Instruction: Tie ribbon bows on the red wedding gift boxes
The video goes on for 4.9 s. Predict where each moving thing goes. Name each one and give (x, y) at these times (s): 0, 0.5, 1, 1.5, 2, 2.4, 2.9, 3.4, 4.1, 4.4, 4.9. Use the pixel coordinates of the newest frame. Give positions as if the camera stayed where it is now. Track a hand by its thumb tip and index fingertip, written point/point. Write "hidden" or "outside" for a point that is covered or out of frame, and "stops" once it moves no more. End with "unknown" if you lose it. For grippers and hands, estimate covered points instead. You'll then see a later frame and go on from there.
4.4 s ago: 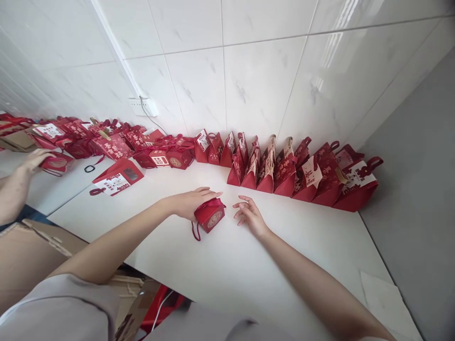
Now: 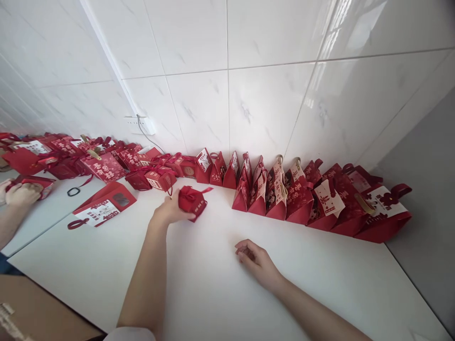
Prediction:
red gift box with gold emblem and ribbon: (192, 202) (218, 236) (228, 245) (228, 245) (235, 248) (238, 251) (237, 251) (238, 252) (237, 254) (237, 253) (234, 250)
left hand: (196, 212)/(176, 188) (211, 227)/(209, 212) (213, 230)/(208, 248) (220, 229)/(219, 228) (216, 239)/(212, 243) (231, 243)/(232, 232) (231, 242)/(223, 246) (242, 252)/(228, 255) (240, 247)/(224, 258) (240, 247)/(223, 257) (232, 240)/(227, 254)
right hand: (241, 252)/(237, 251) (250, 244)/(246, 234) (253, 235)/(254, 226) (233, 269)/(239, 269) (249, 238)/(256, 248) (247, 245)/(253, 255) (243, 244)/(254, 255) (244, 234)/(253, 250) (245, 237)/(253, 248) (245, 234)/(250, 246) (232, 268)/(234, 260)

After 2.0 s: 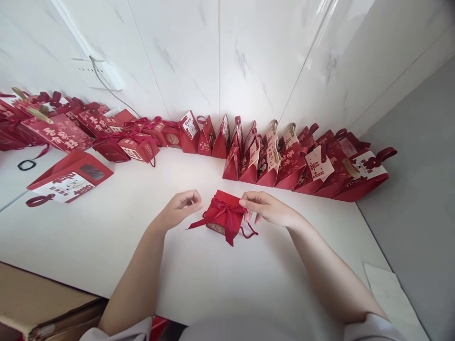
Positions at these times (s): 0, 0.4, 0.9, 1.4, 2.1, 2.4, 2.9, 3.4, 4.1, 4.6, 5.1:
left hand: (205, 207)/(200, 211) (220, 210)/(221, 199) (220, 209)/(212, 213) (232, 217)/(217, 221) (230, 212)/(213, 224) (230, 213)/(212, 223) (222, 206)/(217, 220) (222, 201)/(226, 211) (219, 196)/(219, 210) stops
right hand: (239, 203)/(246, 212) (237, 210)/(243, 219) (234, 210)/(244, 219) (234, 200)/(243, 214) (235, 203)/(243, 213) (235, 200)/(239, 211) (223, 232)/(224, 225) (219, 230)/(219, 234) (241, 244)/(243, 251) stops

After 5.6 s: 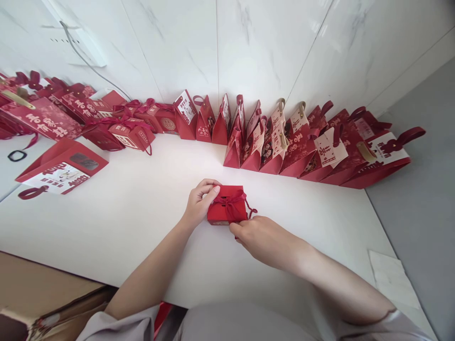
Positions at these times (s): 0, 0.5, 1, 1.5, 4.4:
red gift box with gold emblem and ribbon: (227, 206) (227, 205) (225, 209) (224, 219) (228, 206)
left hand: (219, 187)/(218, 202) (228, 197)/(220, 201) (226, 214)/(225, 199) (227, 201)/(227, 201) (228, 192)/(219, 199)
right hand: (244, 234)/(245, 242) (245, 237)/(241, 244) (242, 221)/(238, 215) (232, 206)/(239, 209) (262, 176)/(254, 177)

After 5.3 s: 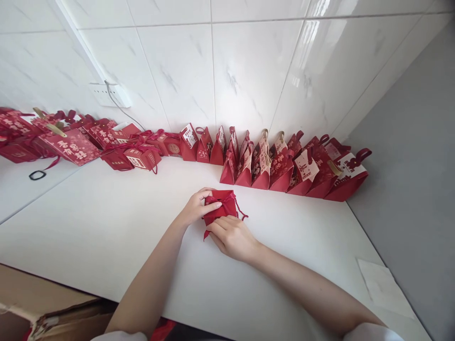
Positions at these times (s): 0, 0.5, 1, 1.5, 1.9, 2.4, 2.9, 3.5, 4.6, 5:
left hand: (221, 202)/(214, 206) (222, 202)/(211, 206) (222, 208)/(219, 210) (221, 213)/(215, 213) (220, 211)/(217, 212) (218, 198)/(210, 207) (222, 203)/(208, 210) (222, 202)/(210, 211) (220, 204)/(220, 205) (218, 208)/(219, 208)
right hand: (213, 230)/(211, 235) (212, 233)/(209, 241) (232, 207)/(228, 208) (228, 204)/(237, 206) (226, 202)/(236, 206) (228, 197)/(232, 204) (225, 200)/(232, 205) (229, 198)/(234, 206) (227, 198)/(232, 205) (225, 197)/(233, 204)

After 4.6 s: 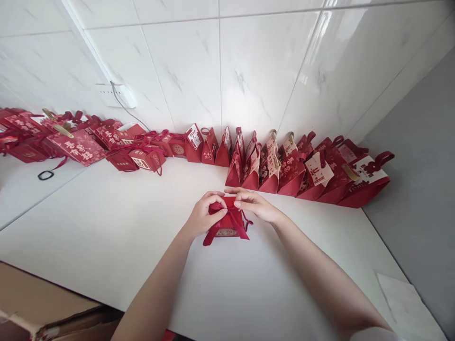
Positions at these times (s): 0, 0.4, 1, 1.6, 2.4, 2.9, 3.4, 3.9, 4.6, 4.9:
red gift box with gold emblem and ribbon: (227, 218) (227, 219) (223, 219) (221, 214) (222, 224) (220, 223) (218, 222) (218, 220) (219, 224) (220, 228)
left hand: (226, 209)/(226, 210) (224, 213)/(225, 213) (216, 205)/(217, 213) (222, 205)/(220, 212) (220, 209)/(212, 219) (217, 207)/(215, 218) (215, 209)/(205, 219) (209, 199)/(206, 199) (202, 221)/(188, 229) (199, 234)/(190, 241)
right hand: (234, 204)/(239, 211) (232, 202)/(240, 210) (223, 227)/(223, 216) (225, 232)/(212, 233) (234, 215)/(238, 222) (233, 212)/(240, 221) (232, 214)/(238, 223) (235, 204)/(225, 208) (231, 206)/(232, 215) (232, 202)/(231, 211)

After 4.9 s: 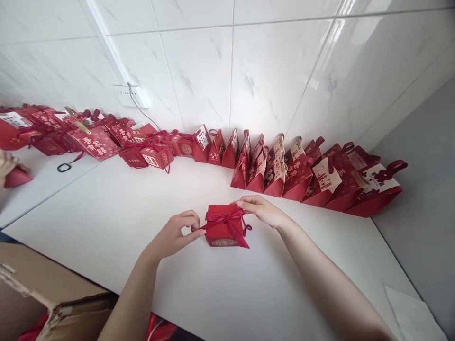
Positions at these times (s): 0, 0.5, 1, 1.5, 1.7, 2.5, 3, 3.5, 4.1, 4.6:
red gift box with gold emblem and ribbon: (225, 225) (227, 241) (232, 247) (223, 215) (223, 195) (203, 187) (208, 186) (222, 188) (218, 188) (217, 195)
left hand: (204, 230)/(194, 236) (196, 219)/(198, 205) (230, 277)/(253, 229) (219, 220)/(224, 179) (190, 179)/(202, 171) (193, 191)/(216, 187) (194, 189)/(214, 187) (209, 194)/(214, 186) (205, 191)/(221, 189) unknown
right hand: (237, 202)/(236, 210) (246, 195)/(244, 198) (250, 212)/(247, 208) (234, 230)/(236, 185) (235, 200)/(234, 183) (238, 200)/(234, 189) (237, 200)/(234, 193) (240, 203)/(234, 191) (231, 211)/(236, 191) (231, 213)/(233, 191)

